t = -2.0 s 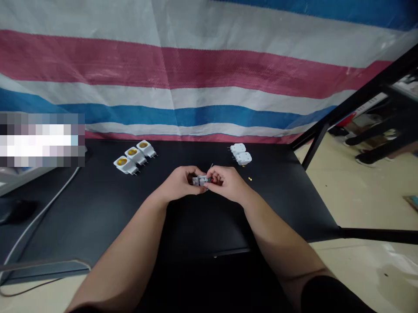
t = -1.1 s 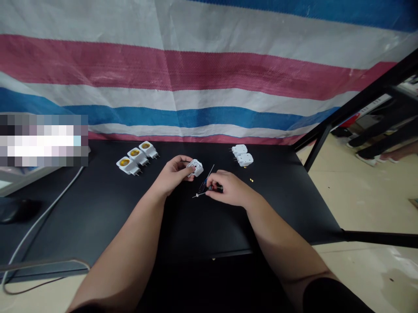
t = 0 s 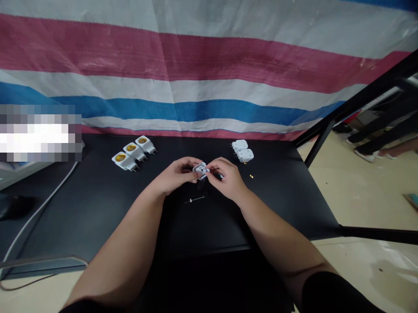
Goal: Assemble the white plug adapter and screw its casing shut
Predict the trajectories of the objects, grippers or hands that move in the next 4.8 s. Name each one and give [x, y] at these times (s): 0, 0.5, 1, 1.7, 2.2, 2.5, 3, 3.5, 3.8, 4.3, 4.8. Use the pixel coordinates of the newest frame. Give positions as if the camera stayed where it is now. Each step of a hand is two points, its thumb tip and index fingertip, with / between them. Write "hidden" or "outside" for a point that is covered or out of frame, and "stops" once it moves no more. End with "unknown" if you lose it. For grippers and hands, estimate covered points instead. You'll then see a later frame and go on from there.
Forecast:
right hand: [207, 173]/[206, 170] [210, 168]/[210, 171] [212, 186]/[212, 185] [254, 177]/[251, 180] [214, 169]/[215, 170] [207, 167]/[207, 166] [209, 165]/[207, 167] [206, 168]/[211, 168] stops

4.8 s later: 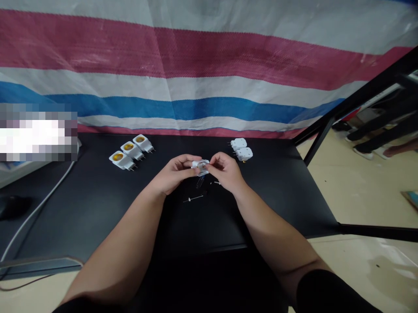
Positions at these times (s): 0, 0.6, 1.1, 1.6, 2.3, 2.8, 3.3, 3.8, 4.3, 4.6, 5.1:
metal plug pin: [193, 199] [193, 199] [193, 199] [193, 199] [193, 199] [193, 199] [193, 199] [201, 174] [197, 169] [198, 169] hidden
left hand: [201, 171]/[202, 160] [194, 160]/[195, 154] [193, 159]/[196, 155] [195, 162]/[199, 157] [198, 164]/[202, 158] [198, 164]/[202, 159] [191, 159]/[195, 154] [191, 158]/[195, 154] [194, 159]/[199, 156] stops
right hand: [204, 165]/[211, 166] [224, 175]/[223, 172] [212, 184]/[211, 183] [209, 165]/[209, 165] [204, 168]/[207, 169] [202, 169]/[210, 168] [207, 198]/[206, 193] [210, 178]/[210, 169] [208, 168]/[207, 159] [207, 169]/[207, 160] [206, 168]/[206, 162]

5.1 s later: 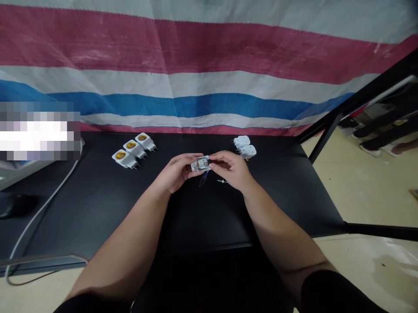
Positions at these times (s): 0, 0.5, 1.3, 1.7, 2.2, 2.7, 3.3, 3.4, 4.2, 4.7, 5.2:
white plug adapter body: [201, 163] [204, 167] [208, 164] [208, 165] [200, 160] [195, 164] [196, 171] [194, 172] [196, 176] [200, 178] [201, 179]
metal plug pin: [223, 182] [223, 182] [223, 182] [223, 182] [223, 182] hidden hidden hidden [215, 168] [207, 165] [206, 166]
left hand: [198, 158]/[203, 155] [200, 161]/[206, 158] [203, 171]/[202, 164] [203, 172]/[201, 167] [195, 153]/[190, 153] [195, 152]/[192, 153] [199, 157]/[196, 158] [199, 158]/[196, 159] [204, 164]/[198, 164] [205, 166]/[200, 167] [206, 168]/[201, 168]
right hand: [209, 165]/[208, 160] [207, 165]/[210, 160] [211, 162]/[215, 159] [210, 162]/[213, 159] [208, 166]/[214, 163] [216, 187]/[212, 187] [220, 183]/[214, 184] [216, 183]/[212, 183] [209, 164]/[211, 157] [205, 168]/[209, 160] [203, 170]/[208, 162]

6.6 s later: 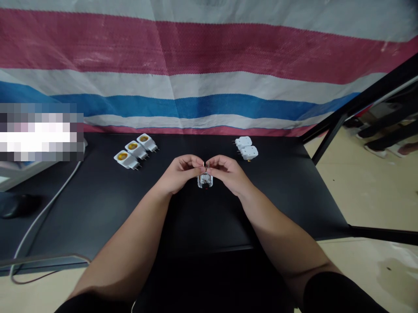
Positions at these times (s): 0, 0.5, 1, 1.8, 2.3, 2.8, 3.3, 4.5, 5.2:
white plug adapter body: [205, 179] [204, 180] [205, 179] [203, 181] [199, 166] [199, 159] [199, 156] [197, 160] [201, 168]
white adapter cover: hidden hidden hidden hidden [228, 169] [227, 172] [223, 176] [224, 171] [209, 165]
left hand: [207, 170]/[203, 165] [205, 172]/[202, 169] [205, 173]/[202, 168] [206, 171]/[209, 164] [193, 161]/[190, 157] [193, 157]/[186, 157] [194, 155]/[187, 156] [189, 158]/[191, 155] [196, 164]/[197, 162]
right hand: [203, 171]/[206, 165] [205, 173]/[206, 170] [204, 174]/[207, 171] [201, 171]/[205, 170] [220, 171]/[220, 169] [223, 181]/[220, 172] [223, 173]/[221, 170] [221, 179]/[220, 171] [212, 170]/[211, 168]

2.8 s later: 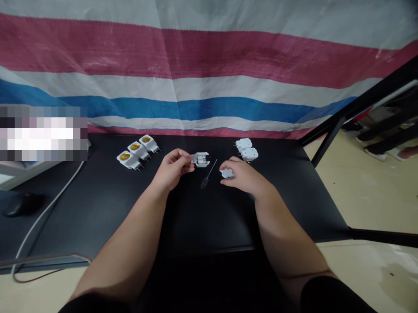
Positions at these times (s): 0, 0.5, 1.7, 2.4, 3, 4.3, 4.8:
white plug adapter body: [201, 160] [200, 156] [198, 161] [202, 168] stops
white adapter cover: [227, 173] [223, 176] [224, 172] [210, 166] [203, 168] stops
left hand: [194, 157]/[187, 158] [196, 156]/[188, 157] [191, 158]/[192, 156] [198, 164]/[198, 162] [196, 162]/[199, 163] [201, 165]/[198, 166] [202, 165]/[199, 166]
right hand: [223, 181]/[221, 172] [224, 173]/[222, 171] [222, 179]/[221, 171] [213, 171]/[212, 168] [207, 174]/[208, 173] [208, 174]/[207, 174] [205, 174]/[204, 172]

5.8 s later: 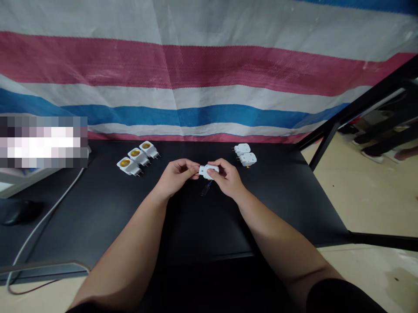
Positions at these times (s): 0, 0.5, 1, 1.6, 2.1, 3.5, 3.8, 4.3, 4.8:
white plug adapter body: [209, 174] [209, 174] [209, 174] [206, 176] [187, 171] [183, 174] [187, 172] stops
white adapter cover: [209, 171] [209, 171] [209, 171] [206, 174] [191, 170] [186, 174] stops
blue-handled screwdriver: hidden hidden hidden hidden [207, 188] [215, 163] stops
left hand: [202, 168]/[199, 167] [202, 168]/[199, 169] [205, 170]/[203, 166] [208, 178]/[206, 164] [190, 157]/[190, 160] [192, 158]/[191, 163] [197, 165]/[194, 163] [199, 169]/[194, 168] [196, 166]/[193, 166]
right hand: [206, 171]/[207, 166] [207, 170]/[207, 166] [206, 171]/[207, 166] [208, 166]/[211, 171] [210, 191]/[205, 190] [217, 165]/[217, 160] [217, 169]/[214, 164] [217, 167]/[218, 164] [215, 165]/[216, 166]

